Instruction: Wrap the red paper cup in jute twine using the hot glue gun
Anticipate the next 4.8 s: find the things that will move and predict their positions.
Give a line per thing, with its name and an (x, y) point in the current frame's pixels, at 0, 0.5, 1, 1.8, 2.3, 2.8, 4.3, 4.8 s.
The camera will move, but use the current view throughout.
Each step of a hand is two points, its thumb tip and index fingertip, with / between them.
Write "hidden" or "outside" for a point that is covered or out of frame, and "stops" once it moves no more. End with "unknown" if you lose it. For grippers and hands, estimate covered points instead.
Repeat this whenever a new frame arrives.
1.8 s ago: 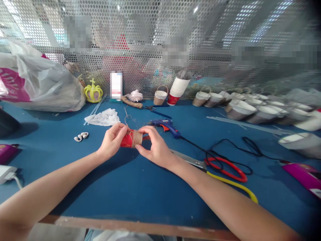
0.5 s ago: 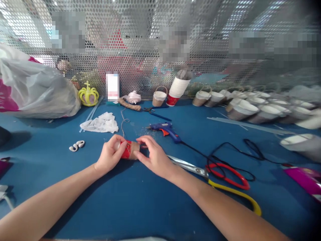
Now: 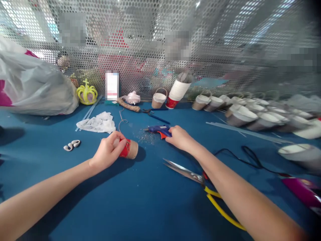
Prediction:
red paper cup partly wrapped in twine: (127, 149) (124, 149) stops
blue hot glue gun: (162, 131) (159, 127) (153, 143) (148, 152) (150, 149) (152, 143) (150, 149) (151, 147)
right hand: (167, 138)/(168, 137) (151, 137)/(156, 143) (145, 148)/(155, 158) (144, 156)/(151, 160) (145, 154)/(151, 157) (147, 149)/(151, 156) (146, 153)/(153, 158) (147, 152)/(154, 156)

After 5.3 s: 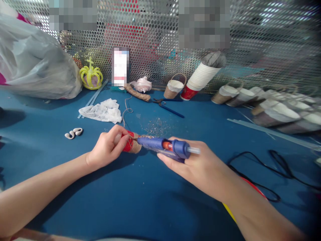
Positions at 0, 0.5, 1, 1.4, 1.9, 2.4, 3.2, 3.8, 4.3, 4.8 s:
red paper cup partly wrapped in twine: (129, 143) (129, 142) (129, 141) (130, 143) (130, 143) (131, 143) (130, 143) (130, 142) (129, 143) (134, 150)
blue hot glue gun: (166, 147) (164, 149) (162, 152) (169, 144) (168, 140) (168, 138) (170, 141) (175, 134) (170, 122) (180, 126)
left hand: (126, 137)/(127, 136) (126, 136)/(126, 136) (126, 135)/(125, 135) (126, 140)/(128, 140) (128, 143)/(129, 144) (129, 145)/(130, 147) (128, 143)/(129, 144) (128, 142)/(128, 143) (129, 144)/(129, 145) (133, 155)/(136, 156)
right hand: (159, 152)/(168, 160) (161, 155)/(167, 162) (160, 158)/(167, 164) (162, 150)/(166, 157) (161, 148)/(167, 156) (161, 147)/(176, 160) (162, 150)/(171, 159) (165, 145)/(178, 155) (170, 123)/(174, 130) unknown

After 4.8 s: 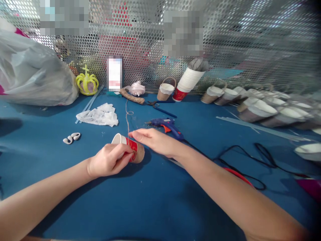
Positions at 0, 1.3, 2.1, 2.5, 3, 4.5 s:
red paper cup partly wrapped in twine: (130, 149) (133, 153) (134, 153) (134, 152) (134, 153) (126, 143)
jute twine strand: (127, 120) (140, 124) (136, 123) (136, 123) (137, 123) (128, 121)
left hand: (130, 154)/(132, 154) (129, 148)/(130, 147) (129, 153)/(131, 154) (129, 153)/(132, 155) (129, 153)/(132, 156) (121, 138)/(123, 136)

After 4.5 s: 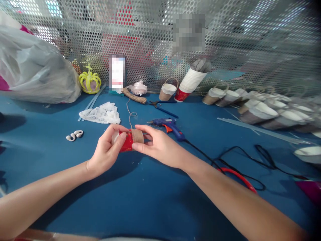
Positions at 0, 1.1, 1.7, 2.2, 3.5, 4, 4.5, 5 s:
red paper cup partly wrapped in twine: (129, 141) (135, 150) (133, 146) (130, 142) stops
blue hot glue gun: (168, 125) (168, 125) (168, 123) (168, 134) (160, 145) (159, 147) stops
left hand: (125, 135)/(127, 134) (134, 143)/(138, 141) (131, 137)/(132, 138) (128, 132)/(127, 134) stops
right hand: (132, 144)/(132, 127) (165, 123)/(163, 120) (173, 131)/(173, 127) (161, 144)/(160, 148) (156, 152)/(164, 161) (156, 153)/(163, 159) stops

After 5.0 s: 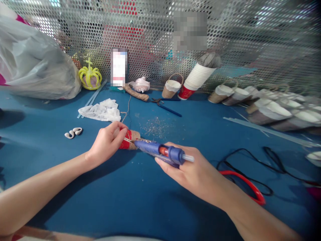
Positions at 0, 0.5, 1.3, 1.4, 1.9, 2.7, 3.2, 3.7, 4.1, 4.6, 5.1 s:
blue hot glue gun: (161, 151) (163, 146) (165, 143) (164, 142) (164, 144) (164, 145) (164, 148) (161, 154) (164, 149) (166, 143) (163, 139)
left hand: (126, 130)/(125, 132) (126, 132)/(127, 133) (127, 136)/(129, 135) (127, 137)/(129, 135) (127, 135)/(129, 134) (127, 135)/(129, 135) (127, 133)/(128, 134) (126, 132)/(126, 133) (126, 134)/(128, 134) (126, 139)/(129, 136) (127, 140)/(131, 137)
right hand: (159, 156)/(165, 164) (158, 152)/(163, 159) (159, 150)/(167, 159) (159, 149)/(167, 159) (161, 150)/(161, 156) (160, 151)/(163, 158) (160, 155)/(166, 163) (160, 160)/(165, 167) (161, 156)/(168, 165) (161, 150)/(171, 164) (159, 148)/(172, 164)

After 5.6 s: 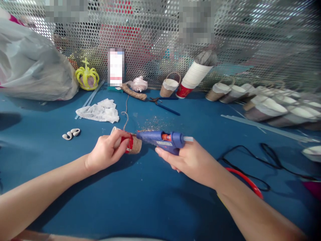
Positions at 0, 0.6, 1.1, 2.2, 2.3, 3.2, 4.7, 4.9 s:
red paper cup partly wrapped in twine: (129, 143) (129, 143) (128, 142) (132, 147) (132, 148) (129, 150) (134, 154) (135, 154)
blue hot glue gun: (163, 139) (165, 140) (171, 138) (174, 120) stops
jute twine strand: (127, 116) (127, 116) (127, 116) (127, 116) (132, 118) (144, 121) (141, 125) (140, 126)
left hand: (125, 139)/(130, 137) (125, 139)/(129, 137) (125, 138)/(127, 136) (130, 147)/(134, 145) (130, 149)/(134, 146) (129, 137)/(128, 136) (132, 146)/(133, 143) (131, 148)/(134, 145)
right hand: (158, 148)/(172, 164) (159, 149)/(173, 164) (163, 149)/(178, 164) (142, 123)/(150, 133) (129, 130)/(133, 140) (141, 122)/(143, 125) (137, 130)/(139, 133) (137, 131)/(139, 134)

